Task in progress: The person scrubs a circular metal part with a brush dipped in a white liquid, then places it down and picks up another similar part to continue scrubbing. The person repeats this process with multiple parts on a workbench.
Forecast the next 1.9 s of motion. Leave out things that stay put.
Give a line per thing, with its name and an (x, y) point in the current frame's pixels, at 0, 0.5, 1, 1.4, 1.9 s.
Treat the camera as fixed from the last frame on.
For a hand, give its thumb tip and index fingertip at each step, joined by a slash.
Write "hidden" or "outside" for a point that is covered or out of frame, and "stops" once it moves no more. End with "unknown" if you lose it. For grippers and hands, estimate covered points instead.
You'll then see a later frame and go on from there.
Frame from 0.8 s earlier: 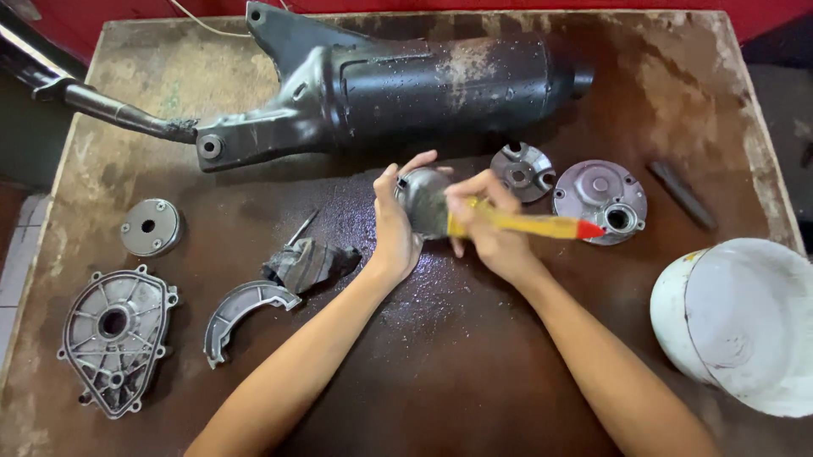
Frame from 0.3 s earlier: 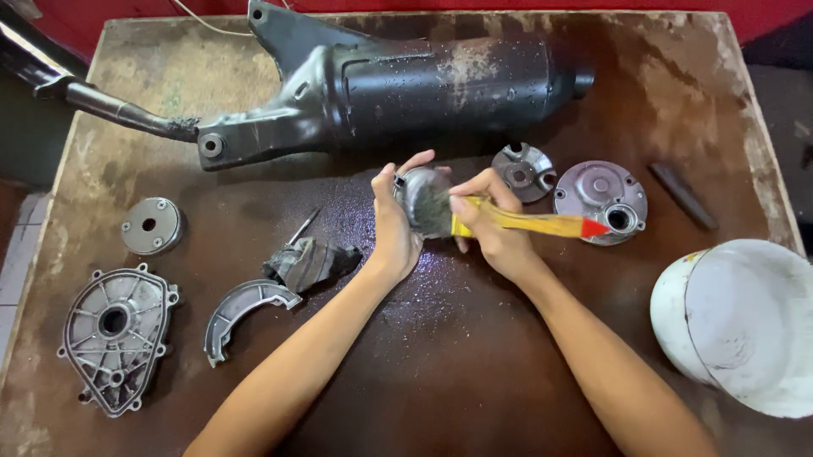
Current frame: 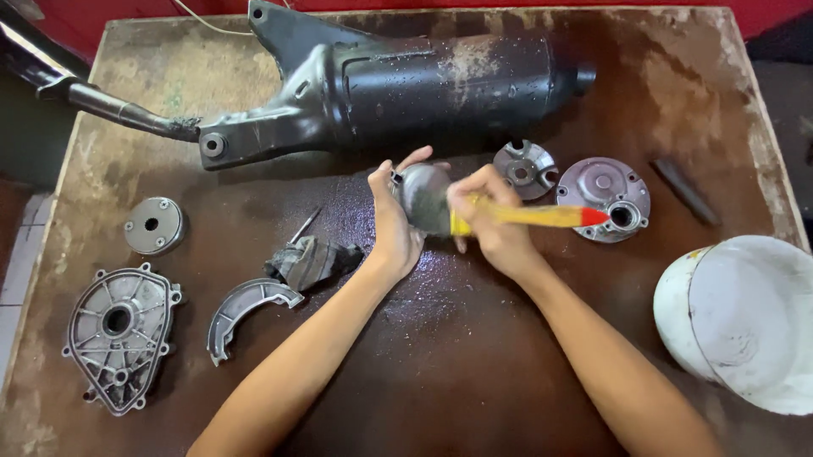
yellow brush with red tip: (506, 216) (504, 220) (502, 216) (474, 232) (476, 232)
left hand: (379, 159)/(429, 149) (379, 161)/(430, 150) (386, 157)/(426, 146) (465, 195)/(450, 152) (462, 208)/(434, 161)
right hand: (460, 192)/(463, 188) (459, 193)/(466, 187) (466, 181)/(480, 163) (474, 204)/(459, 183) (476, 192)/(466, 181)

